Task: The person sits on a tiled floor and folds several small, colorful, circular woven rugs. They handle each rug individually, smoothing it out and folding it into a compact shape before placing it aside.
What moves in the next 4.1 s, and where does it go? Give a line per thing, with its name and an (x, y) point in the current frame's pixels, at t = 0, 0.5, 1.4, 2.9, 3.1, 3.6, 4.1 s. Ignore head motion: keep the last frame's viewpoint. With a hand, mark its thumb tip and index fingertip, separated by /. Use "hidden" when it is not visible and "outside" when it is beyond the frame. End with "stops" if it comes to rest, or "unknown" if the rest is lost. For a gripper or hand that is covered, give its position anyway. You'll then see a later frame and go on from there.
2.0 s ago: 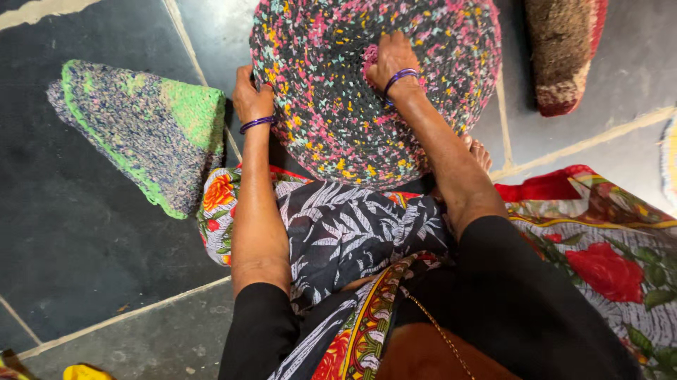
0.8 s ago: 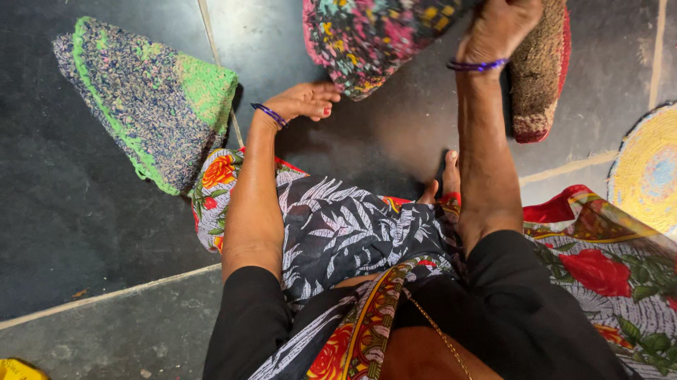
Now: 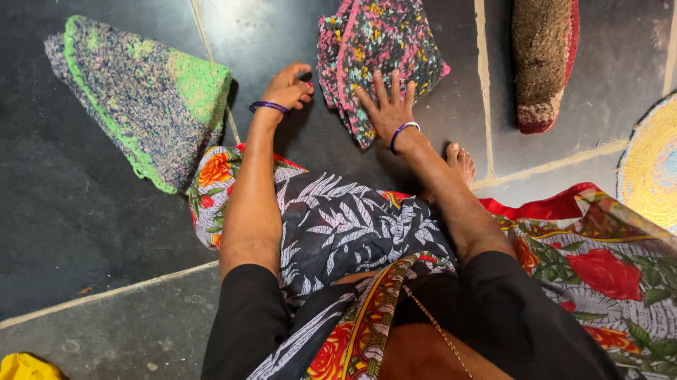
black multicolored round rug with pink trim: (381, 58) (364, 64) (408, 57) (416, 79) (418, 72) (365, 84) (364, 82)
left hand: (309, 87)/(308, 69) (305, 76)/(303, 64) (335, 100)/(334, 78) (331, 136)/(352, 106) (344, 95)/(341, 75) (329, 98)/(321, 62) (336, 93)/(321, 59)
right hand: (376, 122)/(354, 84) (412, 64)/(407, 55) (438, 75)/(431, 83) (493, 75)/(488, 71) (495, 55)/(498, 49) (365, 137)/(360, 116) (412, 96)/(426, 87)

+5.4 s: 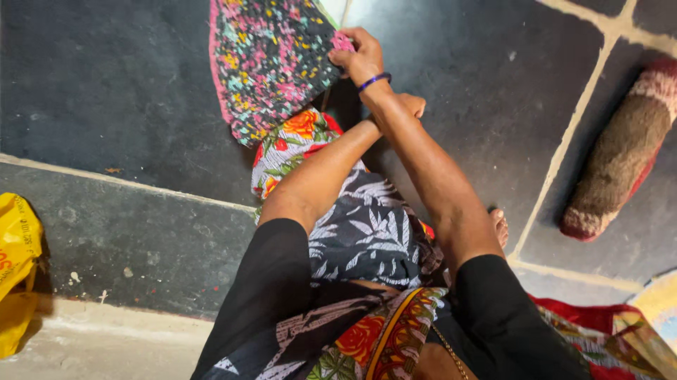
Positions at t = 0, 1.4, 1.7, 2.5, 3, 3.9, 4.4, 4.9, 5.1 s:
brown round rug with cream and red border: (621, 150) (588, 149) (530, 123) (477, 114) (472, 115) (489, 106) (478, 115) (463, 125) (466, 120)
left hand: (420, 121)/(414, 114) (407, 119)/(405, 115) (408, 105)/(406, 97) (389, 64)/(386, 43) (368, 72)/(371, 42) (367, 70)/(371, 48) (369, 73)/(371, 53) (378, 81)/(375, 48) (387, 77)/(384, 57)
right hand: (333, 56)/(337, 35) (514, 150)/(535, 127) (474, 133)/(500, 120) (457, 136)/(464, 131) (482, 145)/(507, 136) (425, 99)/(451, 85) (383, 144)/(383, 115) (428, 187)/(427, 163) (441, 132)/(475, 111)

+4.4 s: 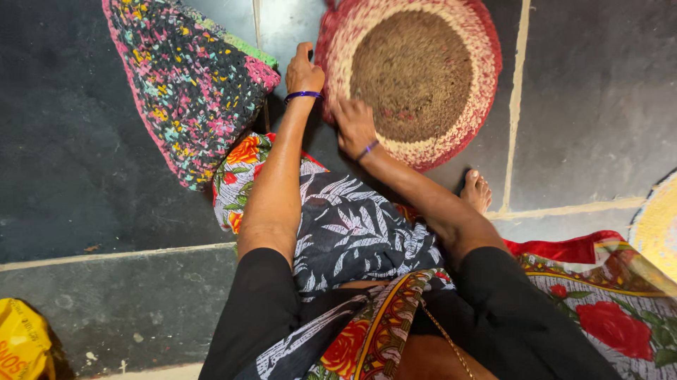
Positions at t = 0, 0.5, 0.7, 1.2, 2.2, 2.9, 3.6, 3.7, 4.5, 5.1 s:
brown round rug with cream and red border: (410, 76) (399, 87) (402, 84) (406, 70) (399, 68) (381, 45) (406, 62) (400, 66) (400, 59) (385, 68)
left hand: (313, 66)/(308, 45) (323, 70)/(309, 40) (330, 63)/(321, 45) (327, 65)/(317, 49) (323, 55)/(309, 31) (337, 51)/(314, 34) (362, 93)/(370, 90) (352, 74)/(358, 67) (356, 69)/(352, 60) (344, 59)/(327, 43)
right hand: (343, 130)/(333, 102) (399, 160)/(391, 136) (397, 102)/(424, 72) (360, 73)/(383, 35) (392, 79)/(415, 50) (436, 40)/(424, 21) (460, 79)/(462, 51) (445, 92)/(448, 62) (386, 109)/(376, 82) (367, 125)/(359, 100)

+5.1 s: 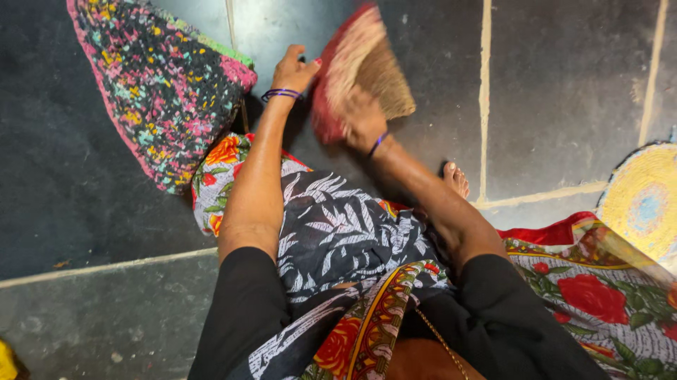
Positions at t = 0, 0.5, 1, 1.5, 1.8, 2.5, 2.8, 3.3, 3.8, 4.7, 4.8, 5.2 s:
brown round rug with cream and red border: (362, 74) (344, 101) (330, 104) (319, 108) (318, 109) (326, 109) (326, 109) (334, 97) (329, 94) (361, 94) (404, 87) (500, 87)
left hand: (321, 64)/(304, 47) (319, 67)/(307, 43) (320, 63)/(316, 52) (301, 44)/(283, 33) (292, 42)/(294, 41) (291, 41)/(287, 35) (292, 40)/(282, 25) (292, 42)/(278, 24) (290, 37)/(280, 34) (299, 49)/(289, 38) stops
right hand: (345, 131)/(337, 105) (386, 98)/(394, 83) (360, 113)/(373, 99) (354, 126)/(358, 106) (354, 128)/(357, 108) (358, 119)/(368, 101) (358, 119)/(368, 100) (369, 119)/(382, 81) (375, 112)/(366, 92) (401, 98)/(411, 89) (437, 90)/(451, 80) (529, 94)/(543, 81)

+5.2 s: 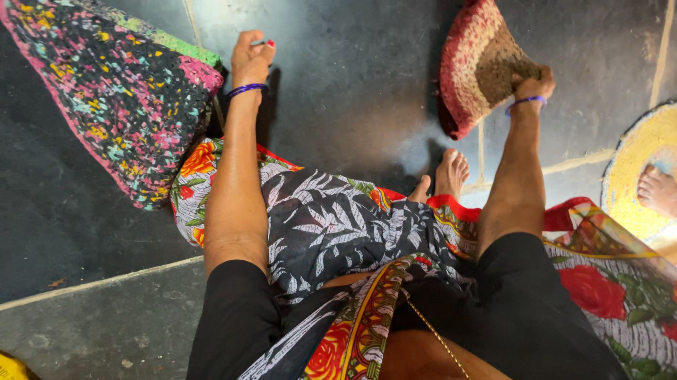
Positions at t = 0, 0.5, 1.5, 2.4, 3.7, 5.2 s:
black multicolored round rug with pink trim: (122, 100) (122, 100) (285, 13) (312, 83) (317, 63) (344, 58)
brown round rug with cream and red border: (484, 69) (462, 77) stops
left hand: (272, 45)/(262, 36) (319, 63)/(309, 53) (325, 74)/(313, 74) (218, 10)/(218, 7) (262, 54)/(251, 40) (243, 64)/(244, 65)
right hand: (518, 72)/(532, 56) (398, 44)/(410, 14) (379, 4)/outside (384, 39)/(380, 41) (298, 86)/(292, 61) (293, 148)/(282, 116)

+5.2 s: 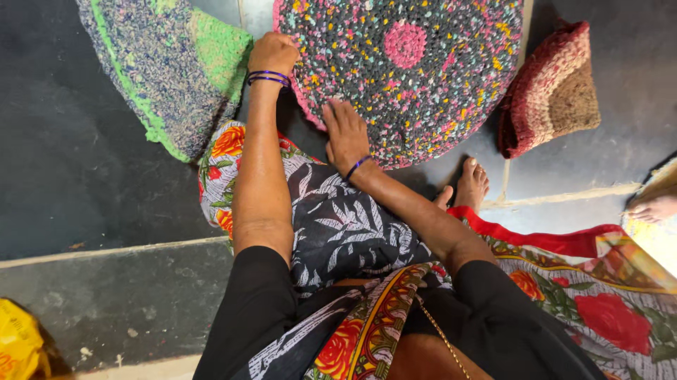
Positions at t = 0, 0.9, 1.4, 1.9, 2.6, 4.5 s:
black multicolored round rug with pink trim: (402, 58) (433, 55) (405, 57) (392, 67) (386, 71) (393, 51)
left hand: (295, 51)/(296, 52) (308, 21)/outside (290, 1)/outside (328, 21)/(312, 23) (329, 93)/(325, 83) (336, 49)/(334, 10)
right hand: (333, 141)/(328, 108) (361, 96)/(377, 61) (371, 109)/(365, 86) (390, 92)/(388, 88) (392, 128)/(388, 98) (379, 88)/(407, 42)

